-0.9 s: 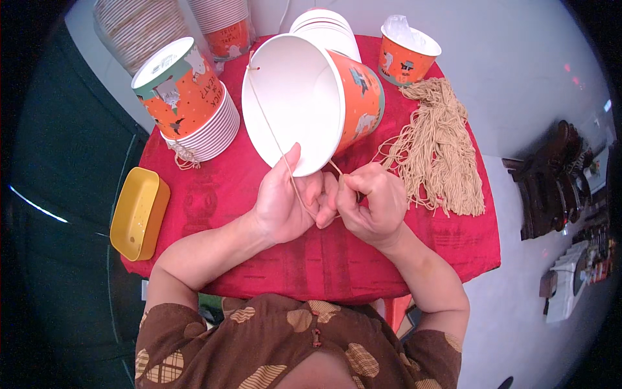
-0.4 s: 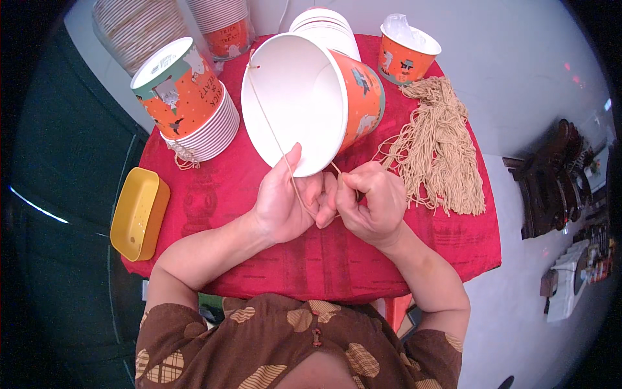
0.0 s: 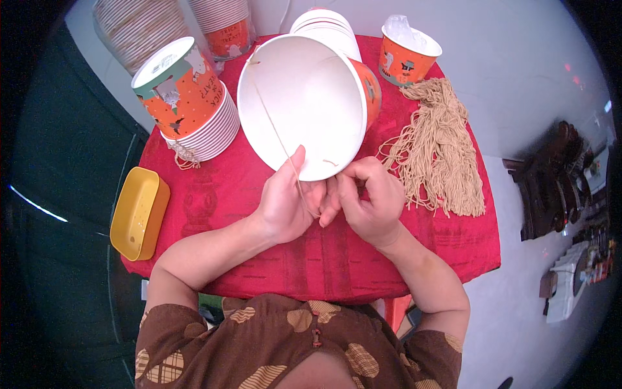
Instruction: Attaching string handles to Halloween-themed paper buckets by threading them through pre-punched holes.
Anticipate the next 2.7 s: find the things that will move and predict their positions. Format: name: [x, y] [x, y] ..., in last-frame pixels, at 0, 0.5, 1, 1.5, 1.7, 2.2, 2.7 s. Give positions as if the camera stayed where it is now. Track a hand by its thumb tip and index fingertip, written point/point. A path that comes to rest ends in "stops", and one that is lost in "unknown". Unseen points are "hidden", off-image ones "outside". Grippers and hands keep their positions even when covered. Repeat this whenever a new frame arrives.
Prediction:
orange Halloween paper bucket: [306, 106] [303, 108] [320, 104] [284, 134] [281, 138] stops
tan string handle: [301, 193] [293, 153] [322, 180] [308, 185] [312, 187] [315, 191] [318, 191]
left hand: [294, 143]/[337, 170] [293, 145]/[324, 167] [352, 201]/[350, 213] [298, 168]/[309, 159] [301, 175]/[305, 167] [308, 176]/[304, 179] [310, 179]/[306, 182]
right hand: [343, 172]/[347, 174] [344, 160]/[340, 168] [354, 150]/[355, 161] [326, 172]/[325, 178] [322, 176]/[321, 180] [324, 177]/[320, 179] [329, 184]/[334, 183]

